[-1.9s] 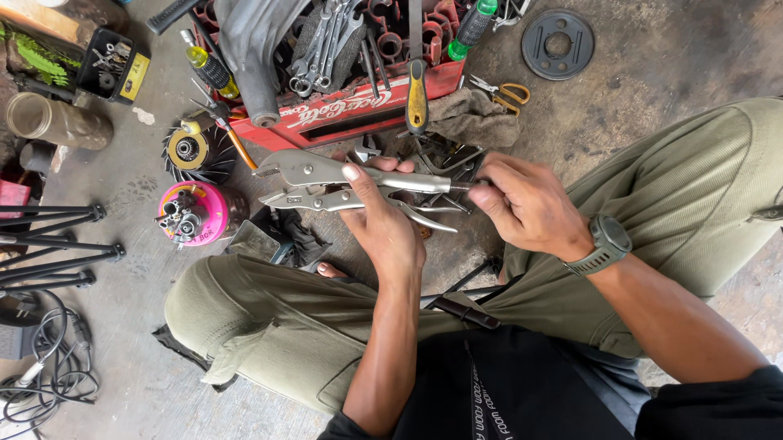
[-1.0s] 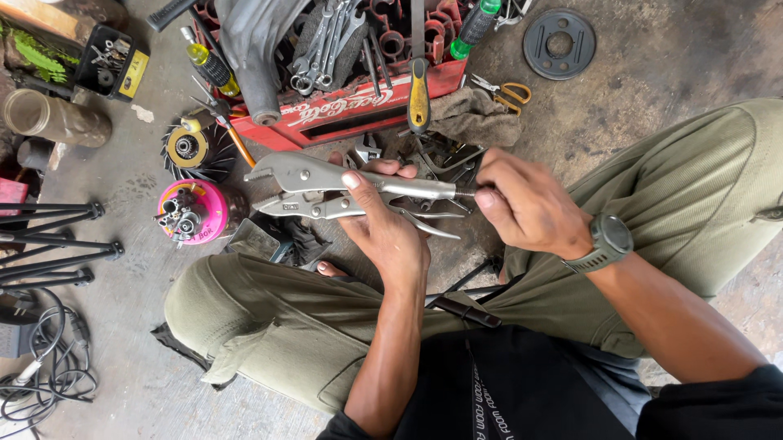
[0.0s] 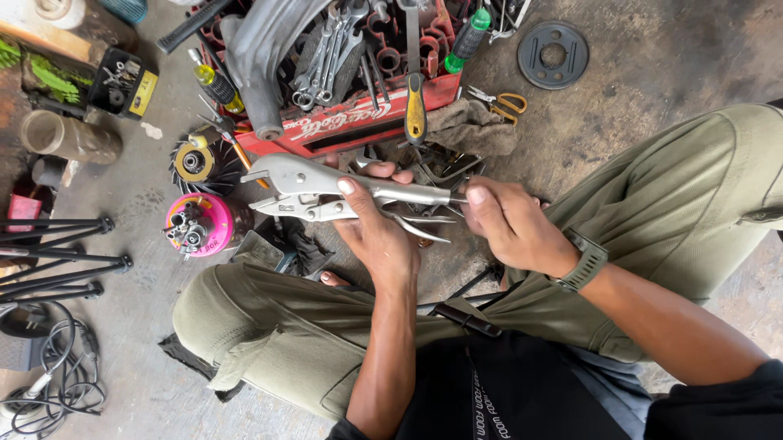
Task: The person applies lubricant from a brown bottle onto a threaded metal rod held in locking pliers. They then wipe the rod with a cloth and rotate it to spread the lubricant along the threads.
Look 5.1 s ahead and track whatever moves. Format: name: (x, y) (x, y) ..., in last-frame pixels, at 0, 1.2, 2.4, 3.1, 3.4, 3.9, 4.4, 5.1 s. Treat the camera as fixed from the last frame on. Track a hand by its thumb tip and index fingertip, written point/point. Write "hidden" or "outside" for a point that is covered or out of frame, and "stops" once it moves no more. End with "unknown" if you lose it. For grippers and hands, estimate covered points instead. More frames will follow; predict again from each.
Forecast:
silver locking pliers: (340, 193) (355, 99) (351, 121) (339, 135) (335, 136) (321, 141) (308, 143) (317, 155)
left hand: (344, 186)/(340, 157) (403, 102)/(353, 78) (336, 114)/(384, 79) (322, 126)/(365, 95) (314, 128)/(357, 94) (303, 134)/(346, 98) (290, 141)/(332, 102) (303, 152)/(335, 111)
right hand: (476, 186)/(474, 221) (475, 199)/(463, 216) (472, 205)/(457, 209) (459, 196)/(451, 194) (459, 184)/(456, 232) (459, 194)/(442, 226) (446, 205)/(433, 213) (460, 172)/(440, 224)

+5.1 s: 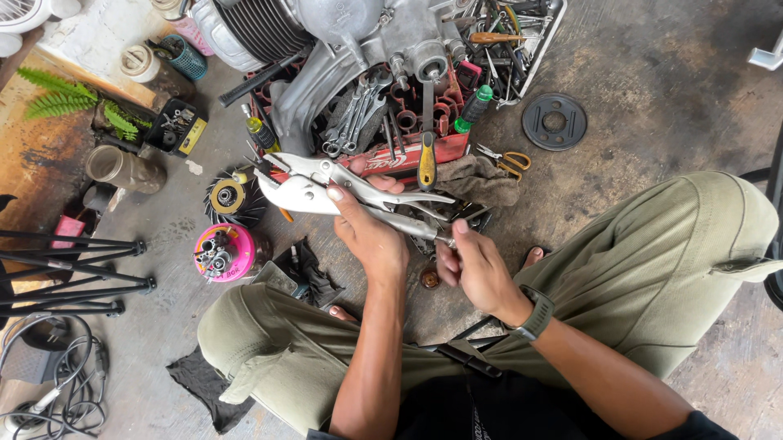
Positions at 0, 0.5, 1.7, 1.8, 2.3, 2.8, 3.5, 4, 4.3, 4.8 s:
silver locking pliers: (343, 196) (342, 193) (351, 192) (351, 189) (349, 192) (347, 192) (305, 193) (307, 190) (320, 193) (333, 197)
dirty brown-grey cloth: (477, 182) (477, 182) (477, 182) (477, 182) (477, 182) (477, 182) (467, 174) (472, 178) (467, 190) (443, 222)
left hand: (332, 192)/(361, 162) (330, 190)/(361, 162) (337, 187)/(368, 159) (338, 187)/(370, 156) (335, 189)/(365, 157) (338, 189)/(364, 157) (295, 194)/(315, 159) (291, 185)/(312, 155) (308, 187)/(330, 158) (319, 190)/(343, 165)
right hand: (462, 217)/(445, 262) (456, 236)/(447, 250) (456, 246)/(452, 247) (464, 242)/(452, 258) (459, 220)/(458, 266) (464, 229)/(451, 248) (465, 179)/(469, 173) (471, 174)/(479, 172) (481, 156)/(495, 179) (443, 244)/(451, 196)

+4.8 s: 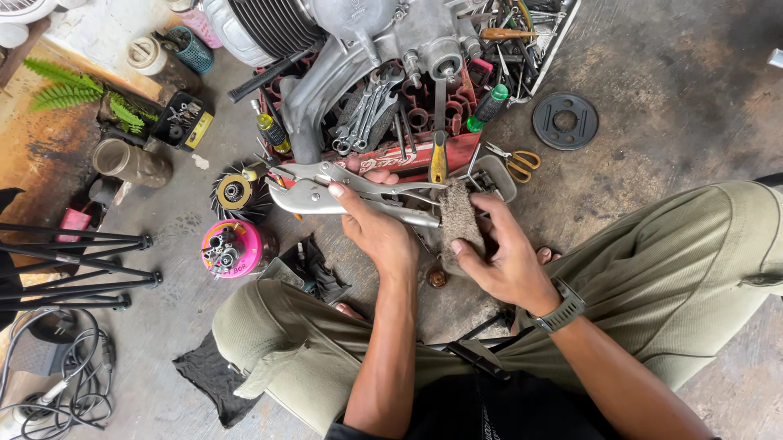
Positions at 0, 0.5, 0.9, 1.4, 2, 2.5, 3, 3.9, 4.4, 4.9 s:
dirty brown-grey cloth: (460, 224) (458, 223) (459, 272) (445, 281) (460, 239) (457, 246) (447, 294) (457, 276) (450, 270) (452, 244)
left hand: (334, 189)/(359, 163) (330, 197)/(357, 167) (325, 201)/(358, 168) (324, 206)/(356, 174) (327, 204)/(360, 174) (335, 203)/(368, 173) (330, 203)/(363, 175) (325, 204)/(361, 177) (327, 207)/(359, 182) (327, 211)/(359, 183)
right hand: (458, 245)/(468, 197) (450, 239)/(456, 222) (490, 228)/(475, 216) (466, 237)/(460, 255) (448, 241)/(445, 230) (469, 238)/(451, 242) (458, 237)/(447, 239) (493, 222)/(467, 218) (470, 255)/(479, 256) (454, 246)/(447, 227)

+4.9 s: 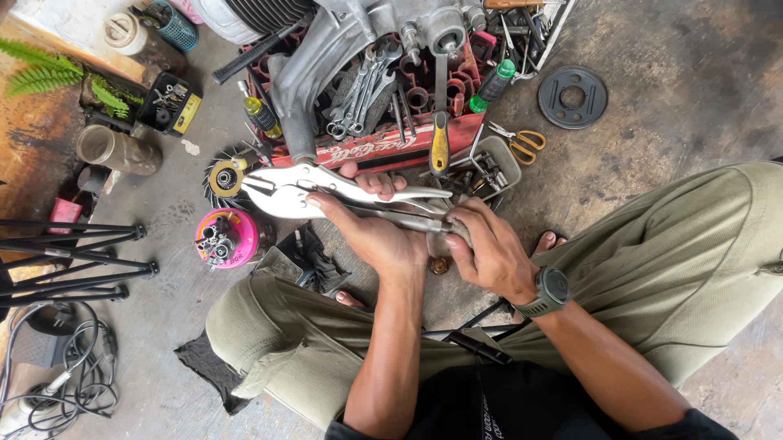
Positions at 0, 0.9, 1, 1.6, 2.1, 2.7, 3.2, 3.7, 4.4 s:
silver locking pliers: (339, 199) (337, 198) (337, 199) (336, 201) (337, 197) (346, 193) (374, 183) (397, 173) (408, 161)
dirty brown-grey cloth: (450, 235) (452, 270) (467, 246) (465, 243) (448, 278) (459, 243) (457, 265) (463, 246) (460, 258)
left hand: (316, 200)/(349, 168) (311, 198)/(345, 167) (311, 198)/(346, 168) (309, 201)/(344, 168) (312, 197)/(347, 166) (317, 203)/(368, 165) (345, 188)/(394, 156) (434, 165)/(426, 145) (437, 206)/(433, 121)
right hand: (452, 235)/(445, 214) (466, 225)/(446, 220) (485, 215)/(480, 198) (450, 241)/(444, 215) (457, 241)/(447, 245) (458, 246)/(446, 238) (482, 238)/(464, 237) (496, 217)/(476, 214) (493, 232)/(477, 227)

